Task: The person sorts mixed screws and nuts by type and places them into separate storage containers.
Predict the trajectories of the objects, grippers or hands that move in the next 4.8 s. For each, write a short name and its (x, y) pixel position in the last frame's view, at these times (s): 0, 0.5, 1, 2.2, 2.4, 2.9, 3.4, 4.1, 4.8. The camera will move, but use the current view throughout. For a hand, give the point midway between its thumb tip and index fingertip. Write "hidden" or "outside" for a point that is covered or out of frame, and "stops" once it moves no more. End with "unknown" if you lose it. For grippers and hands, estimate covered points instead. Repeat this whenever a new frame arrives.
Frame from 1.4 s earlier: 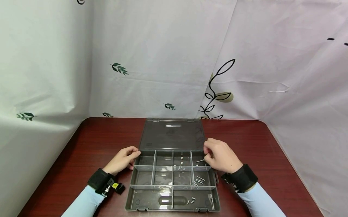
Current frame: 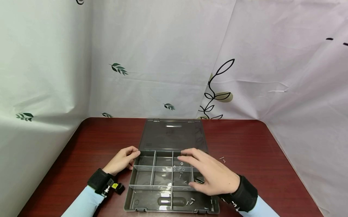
right hand: (186, 172) (209, 151) (221, 153) (224, 158) (224, 157) (220, 153) (193, 152) (169, 152) (214, 157)

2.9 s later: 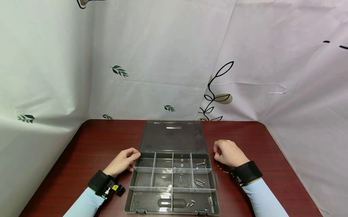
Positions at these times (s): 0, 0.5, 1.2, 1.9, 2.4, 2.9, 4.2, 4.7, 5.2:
thin silver screw: (226, 172) (226, 172) (226, 172) (226, 172) (226, 172) (227, 176) (177, 159) (167, 161) (167, 161)
right hand: (220, 155) (193, 154) (169, 153) (214, 158) (228, 177) (232, 179) (182, 160) (169, 156) (200, 151)

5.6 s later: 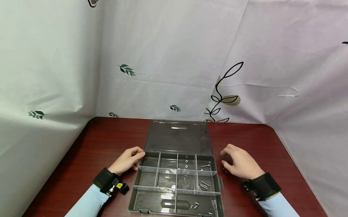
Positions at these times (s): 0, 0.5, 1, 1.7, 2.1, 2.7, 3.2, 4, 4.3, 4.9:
short silver screw: (230, 165) (230, 165) (230, 167) (228, 168) (208, 164) hidden hidden hidden hidden hidden
right hand: (224, 160) (232, 168) (235, 170) (234, 168) (213, 166) (169, 177) (204, 163) (237, 176) (239, 177) (240, 178)

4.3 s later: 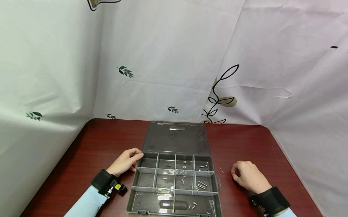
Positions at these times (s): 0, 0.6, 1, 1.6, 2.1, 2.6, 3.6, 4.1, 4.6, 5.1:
short silver screw: (233, 175) (230, 177) (215, 170) (173, 175) hidden hidden hidden hidden hidden hidden
tiny silver screw: (220, 169) (220, 169) (220, 169) (220, 169) hidden hidden (217, 165) (196, 166) (174, 171) hidden
right hand: (236, 177) (237, 178) (221, 172) (177, 175) (179, 165) (221, 164) (222, 166) (203, 166) (179, 171) (169, 169)

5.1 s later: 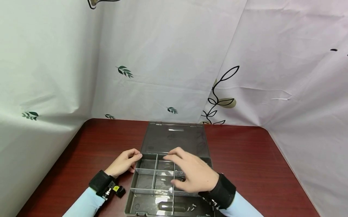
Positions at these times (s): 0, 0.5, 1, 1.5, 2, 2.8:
tiny silver screw: (222, 173) (222, 173) (222, 173) (222, 173) (220, 175) (173, 177)
right hand: (169, 170) (209, 161) (223, 173) (225, 175) (226, 176) (178, 178)

